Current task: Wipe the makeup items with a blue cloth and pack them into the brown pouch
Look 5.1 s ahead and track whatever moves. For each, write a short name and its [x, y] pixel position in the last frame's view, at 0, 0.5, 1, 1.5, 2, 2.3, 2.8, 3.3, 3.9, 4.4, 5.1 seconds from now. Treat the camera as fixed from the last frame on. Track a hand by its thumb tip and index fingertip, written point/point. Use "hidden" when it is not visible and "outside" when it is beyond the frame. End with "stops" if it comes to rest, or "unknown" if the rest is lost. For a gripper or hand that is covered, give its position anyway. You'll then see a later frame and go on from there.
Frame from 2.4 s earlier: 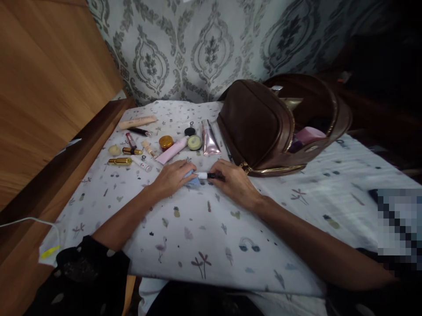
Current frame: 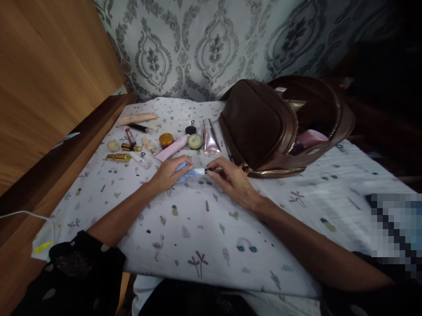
blue cloth: [187, 169] [205, 171] [195, 176] [188, 171] [195, 176] [193, 178] [194, 180] [201, 184] [291, 109] [281, 116] [282, 116]
white tube with black cap: [201, 171] [203, 172] [204, 173] [201, 168] [202, 174] [205, 172] [206, 173] [222, 169] [369, 36] [329, 72] [314, 85]
left hand: [193, 165]/[192, 169] [212, 183]/[212, 166] [204, 179]/[200, 171] [199, 173]/[197, 167] [204, 179]/[202, 168] [204, 180]/[202, 172] [202, 179]/[204, 172] [207, 180]/[209, 174] [305, 90]/[298, 95] [285, 101]/[287, 102] [286, 102]/[287, 102]
right hand: [209, 172]/[208, 172] [207, 172]/[210, 177] [211, 165]/[215, 180] [206, 170]/[209, 169] [206, 171]/[216, 180] [215, 165]/[221, 178] [214, 167]/[211, 167] [246, 155]/[237, 154] outside [336, 51]/[324, 56] [330, 65]/[311, 65]

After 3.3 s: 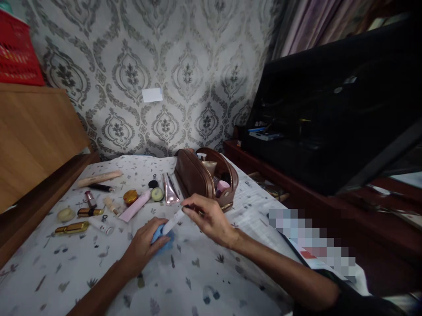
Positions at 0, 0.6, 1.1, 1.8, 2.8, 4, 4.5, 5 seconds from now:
blue cloth: [162, 238] [209, 169] [207, 172] [208, 172] [208, 168] [124, 215] [132, 231] [116, 225]
white tube with black cap: [173, 221] [222, 143] [218, 152] [217, 155] [214, 160] stops
white tube with printed label: [100, 225] [100, 225] [100, 225] [100, 225] [100, 225] [100, 225] [100, 225] [118, 234]
beige concealer with silver cap: [113, 206] [113, 206] [113, 206] [113, 206] [113, 206] [106, 202] [143, 222] [129, 221]
light pink squeeze tube: [134, 207] [134, 207] [134, 207] [134, 207] [134, 207] [134, 207] [145, 202] [140, 207]
left hand: [166, 232]/[169, 225] [211, 161]/[210, 162] [206, 165]/[208, 164] [206, 165]/[208, 164] [205, 158]/[210, 155] [119, 208]/[120, 209] [130, 211]/[137, 208] [111, 217]/[116, 216]
right hand: [185, 208]/[181, 207] [227, 132]/[224, 132] [216, 144]/[214, 145] [219, 148]/[212, 146] [210, 152]/[208, 152] [159, 220]/[157, 223] [158, 227]/[155, 223] [159, 227]/[155, 223]

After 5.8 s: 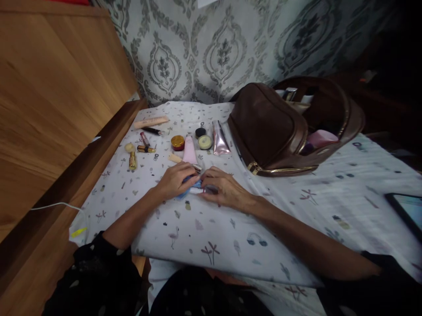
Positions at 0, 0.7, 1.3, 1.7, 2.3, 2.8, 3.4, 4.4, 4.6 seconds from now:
blue cloth: [189, 184] [192, 183] [190, 175] [193, 188] [198, 190] [195, 187] [194, 186] [194, 187] [194, 184]
white tube with printed label: [197, 190] [205, 172] [211, 181] [214, 194] [213, 172] [208, 177] [208, 174] [202, 177] [207, 180]
left hand: [199, 177]/[196, 181] [202, 183]/[198, 176] [192, 164]/[193, 169] [200, 170]/[198, 182] [209, 186]/[205, 169] [206, 174]/[205, 174] [208, 175]/[205, 178] [205, 177]/[203, 170] [196, 176]/[194, 162]
right hand: [199, 193]/[202, 192] [205, 170]/[207, 169] [206, 171]/[205, 176] [199, 191]/[203, 192] [208, 173]/[215, 164] [218, 161]/[214, 161] [218, 160]/[218, 158] [215, 171]/[214, 164] [213, 166]/[214, 163]

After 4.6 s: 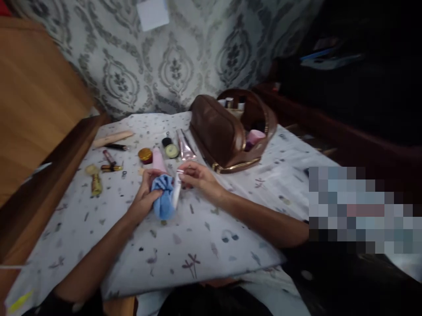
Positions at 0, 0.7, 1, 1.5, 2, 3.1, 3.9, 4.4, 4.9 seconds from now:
white tube with printed label: [177, 189] [171, 196] [173, 210] [172, 208] [173, 193] [170, 183] [179, 186] [188, 182] [182, 170]
left hand: [163, 188]/[160, 174] [161, 193]/[166, 195] [163, 196]/[161, 172] [165, 184]/[164, 172] [163, 195]/[172, 190] [167, 193]/[175, 188] [168, 198]/[174, 191] [170, 200]/[174, 195] [166, 191]/[166, 187]
right hand: [177, 176]/[179, 172] [173, 182]/[171, 176] [170, 194]/[164, 182] [169, 193]/[169, 186] [175, 177]/[175, 173] [174, 178]/[172, 174] [179, 184]/[182, 179] [189, 166]/[191, 168] [196, 152]/[196, 157]

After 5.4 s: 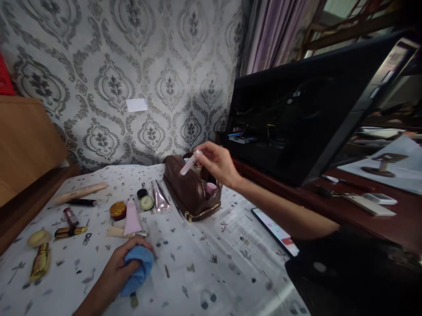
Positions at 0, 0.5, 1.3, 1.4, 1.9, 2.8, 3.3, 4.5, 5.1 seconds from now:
blue cloth: [137, 269] [137, 270] [138, 271] [138, 271] [139, 271] [138, 273] [142, 270] [123, 241] [124, 246]
white tube with printed label: [189, 163] [199, 161] hidden hidden hidden [196, 168] stops
beige concealer with silver cap: [124, 233] [124, 233] [124, 233] [124, 233] [124, 233] [124, 233] [124, 233] [142, 232] [143, 232]
left hand: [140, 261]/[149, 250] [140, 264]/[150, 253] [142, 266]/[151, 256] [141, 266]/[152, 257] [141, 267]/[152, 257] [139, 270]/[150, 258] [137, 277]/[151, 265] [119, 245]/[130, 234] [126, 252]/[131, 241]
right hand: [194, 155]/[195, 155] [197, 157]/[198, 155] [198, 159]/[196, 160] [198, 159]/[196, 160] [199, 163]/[203, 163] [199, 162]/[195, 157] [141, 224]/[141, 225] [146, 229]/[149, 225] [147, 228]/[149, 224]

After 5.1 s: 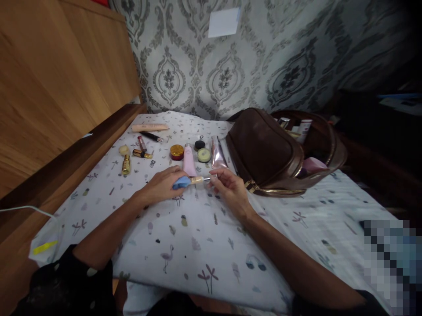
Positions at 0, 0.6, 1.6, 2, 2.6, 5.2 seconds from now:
beige concealer with silver cap: [200, 179] [204, 180] [204, 180] [203, 178] [203, 178] [199, 196]
left hand: [183, 187]/[188, 181] [187, 187]/[189, 182] [188, 187]/[191, 183] [188, 187]/[191, 183] [192, 183]/[193, 181] unknown
right hand: [209, 176]/[209, 174] [214, 170]/[219, 184] [215, 172]/[218, 179] [214, 173]/[215, 174] [213, 174]/[212, 173] [209, 199]/[195, 186]

